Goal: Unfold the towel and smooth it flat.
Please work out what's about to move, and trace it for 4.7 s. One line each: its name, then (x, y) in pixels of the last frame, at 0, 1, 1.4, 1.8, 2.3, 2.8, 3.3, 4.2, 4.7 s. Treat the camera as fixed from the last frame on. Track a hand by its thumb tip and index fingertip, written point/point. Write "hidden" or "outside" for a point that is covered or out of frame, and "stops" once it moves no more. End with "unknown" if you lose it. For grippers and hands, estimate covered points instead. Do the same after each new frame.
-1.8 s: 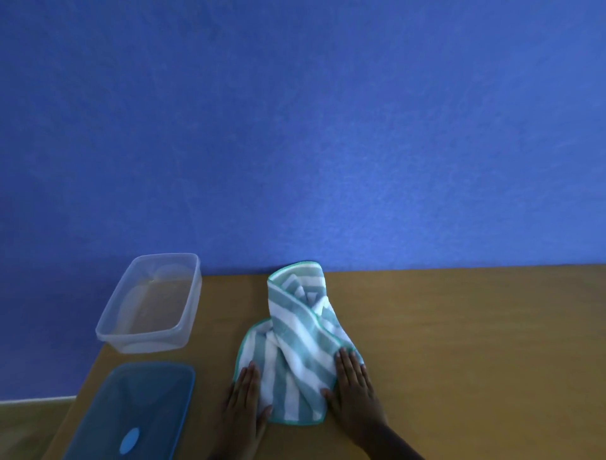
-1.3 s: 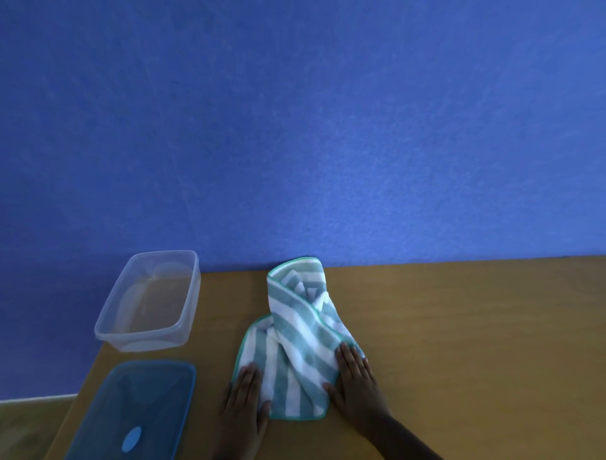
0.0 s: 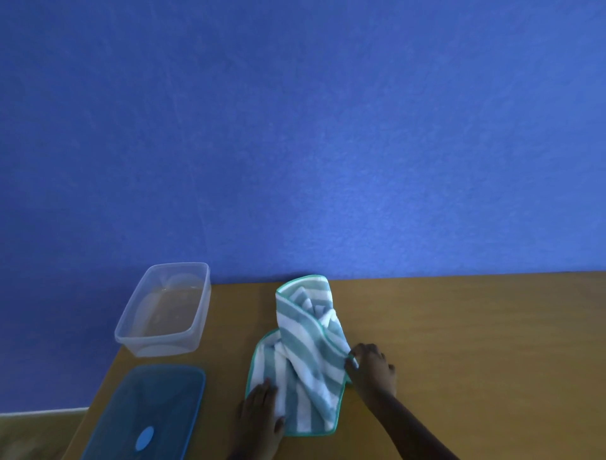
green and white striped towel: (305, 359) (343, 338) (295, 341) (328, 311) (316, 294) (308, 337) (296, 345) (289, 347) (303, 375)
left hand: outside/(280, 420) (277, 295)/(277, 297) (318, 265)/(328, 260) (277, 284)/(278, 282) (281, 264)/(295, 232) (265, 344)/(266, 322) (294, 411)/(308, 404) (254, 416)/(273, 372) (291, 324)/(285, 316)
right hand: (348, 358)/(350, 352) (374, 251)/(375, 248) (319, 289)/(318, 285) (384, 237)/(380, 232) (356, 246)/(355, 244) (356, 282)/(357, 280) (344, 297)/(342, 298) (337, 306)/(335, 305) (338, 309)/(338, 309)

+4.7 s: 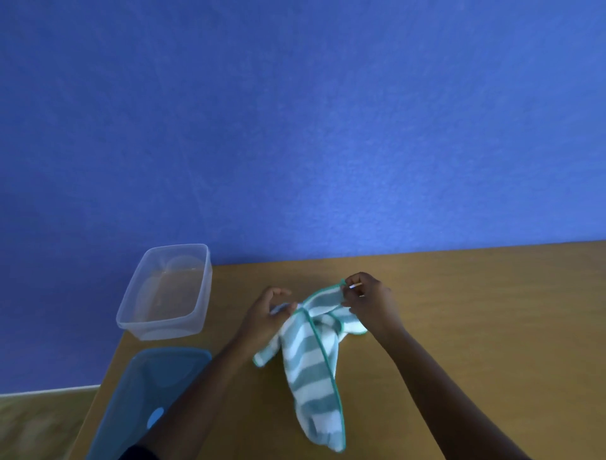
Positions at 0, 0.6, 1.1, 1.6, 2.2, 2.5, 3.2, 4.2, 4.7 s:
green and white striped towel: (311, 356) (323, 358) (325, 365) (325, 365) (323, 367) (322, 367) (343, 319) (308, 289) (310, 260)
left hand: (295, 305)/(290, 296) (311, 297)/(313, 301) (320, 288)/(298, 309) (304, 295)/(310, 295) (321, 288)/(316, 297) (316, 282)/(312, 294) (261, 285)/(250, 282) (224, 227)/(226, 230) (235, 255)/(239, 256)
right hand: (344, 288)/(344, 288) (338, 284)/(341, 287) (327, 285)/(326, 287) (326, 289)/(326, 291) (330, 290)/(325, 290) (326, 290)/(318, 292) (388, 236)/(388, 243) (397, 215)/(393, 218) (406, 238)/(403, 236)

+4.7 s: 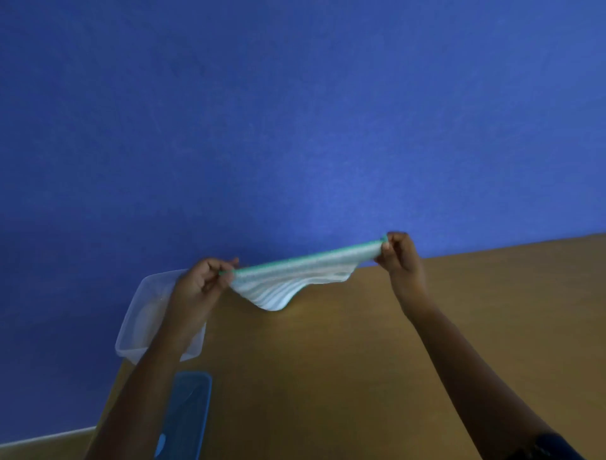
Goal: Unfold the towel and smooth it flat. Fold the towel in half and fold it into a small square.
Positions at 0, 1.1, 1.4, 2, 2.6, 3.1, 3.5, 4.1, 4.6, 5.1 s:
green and white striped towel: (298, 273) (327, 381) (323, 374) (312, 289) (313, 282) (318, 330) (310, 303) (321, 324) (342, 292) (338, 310)
left hand: (229, 274)/(233, 274) (267, 369)/(269, 374) (270, 374)/(272, 382) (237, 264)/(243, 260) (296, 241)/(303, 241) (296, 241)/(304, 238) (295, 237)/(305, 236) (321, 283)/(308, 272) (317, 365)/(315, 349) (264, 336)/(263, 341)
right hand: (385, 247)/(382, 245) (384, 355)/(379, 356) (379, 345)/(375, 349) (406, 222)/(399, 229) (306, 237)/(311, 244) (305, 234)/(306, 238) (315, 226)/(304, 223) (321, 231)/(326, 228) (364, 202)/(369, 204) (412, 242)/(417, 244)

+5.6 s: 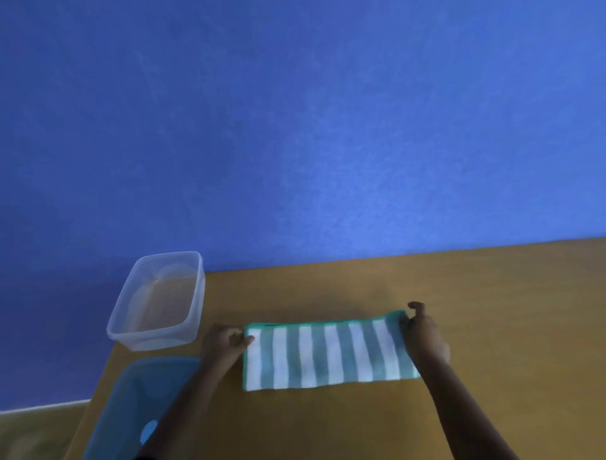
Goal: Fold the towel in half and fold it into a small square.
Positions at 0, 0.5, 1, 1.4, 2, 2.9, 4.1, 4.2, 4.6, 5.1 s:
green and white striped towel: (327, 353) (326, 351) (323, 356) (325, 355) (325, 359) (322, 360) (305, 363) (304, 364) stops
left hand: (257, 337)/(248, 349) (260, 354)/(250, 373) (245, 369)/(239, 379) (276, 352)/(281, 348) (294, 359)/(283, 357) (269, 367)/(249, 340) (258, 372)/(248, 370) stops
right hand: (402, 315)/(409, 308) (396, 351)/(411, 345) (402, 354)/(410, 351) (361, 341)/(369, 330) (344, 350)/(356, 324) (395, 348)/(420, 337) (357, 322)/(360, 318) (358, 328)/(361, 315) (322, 342)/(334, 316) (322, 348)/(335, 321)

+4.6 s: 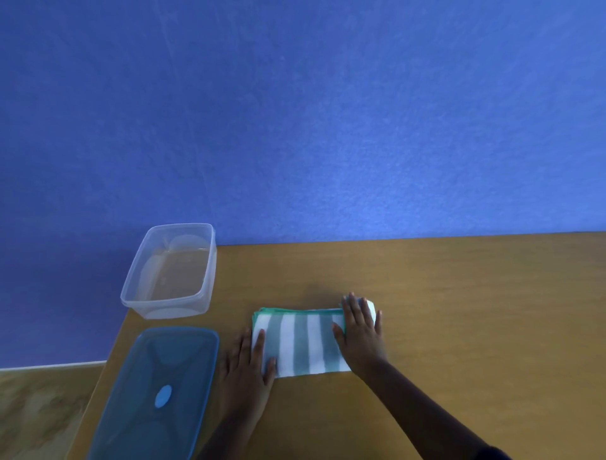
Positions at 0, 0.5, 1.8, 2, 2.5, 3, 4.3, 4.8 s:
green and white striped towel: (312, 340) (312, 341) (300, 340) (295, 340) (288, 340) (288, 341) (306, 343) (312, 318)
left hand: (268, 346)/(259, 347) (268, 346)/(258, 345) (272, 359)/(260, 342) (272, 357)/(260, 341) (271, 352)/(259, 339) (272, 361)/(260, 343) (288, 329)/(276, 332) (311, 312)/(301, 312)
right hand: (335, 321)/(347, 295) (334, 326)/(348, 300) (327, 319)/(344, 288) (311, 310)/(322, 292) (295, 326)/(301, 298) (293, 340)/(300, 305) (326, 334)/(348, 322) (309, 323)/(337, 294)

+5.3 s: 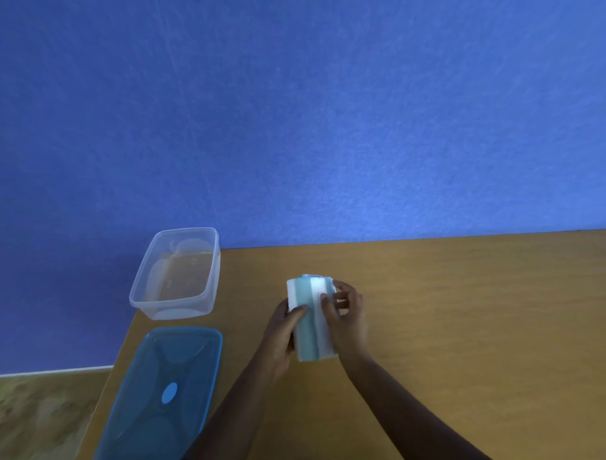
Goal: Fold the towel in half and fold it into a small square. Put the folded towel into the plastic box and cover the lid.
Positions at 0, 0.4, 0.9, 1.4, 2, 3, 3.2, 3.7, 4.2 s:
green and white striped towel: (312, 318) (313, 323) (311, 330) (320, 333) (328, 328) (318, 315) (322, 310) (331, 283) hidden
clear plastic box: (178, 273) (178, 273) (178, 273) (178, 273) (178, 273) (179, 272) (199, 271) (296, 309) hidden
left hand: (309, 307)/(315, 297) (297, 293)/(306, 303) (297, 290)/(302, 308) (294, 287)/(306, 305) (326, 309)/(325, 306) (206, 297)/(203, 290) (232, 294)/(226, 284) (317, 393)/(317, 371) unknown
right hand: (323, 295)/(332, 282) (319, 296)/(320, 309) (316, 293)/(311, 308) (327, 281)/(322, 311) (330, 279)/(326, 302) (316, 311)/(319, 308) (322, 306)/(322, 305) (334, 285)/(334, 281) unknown

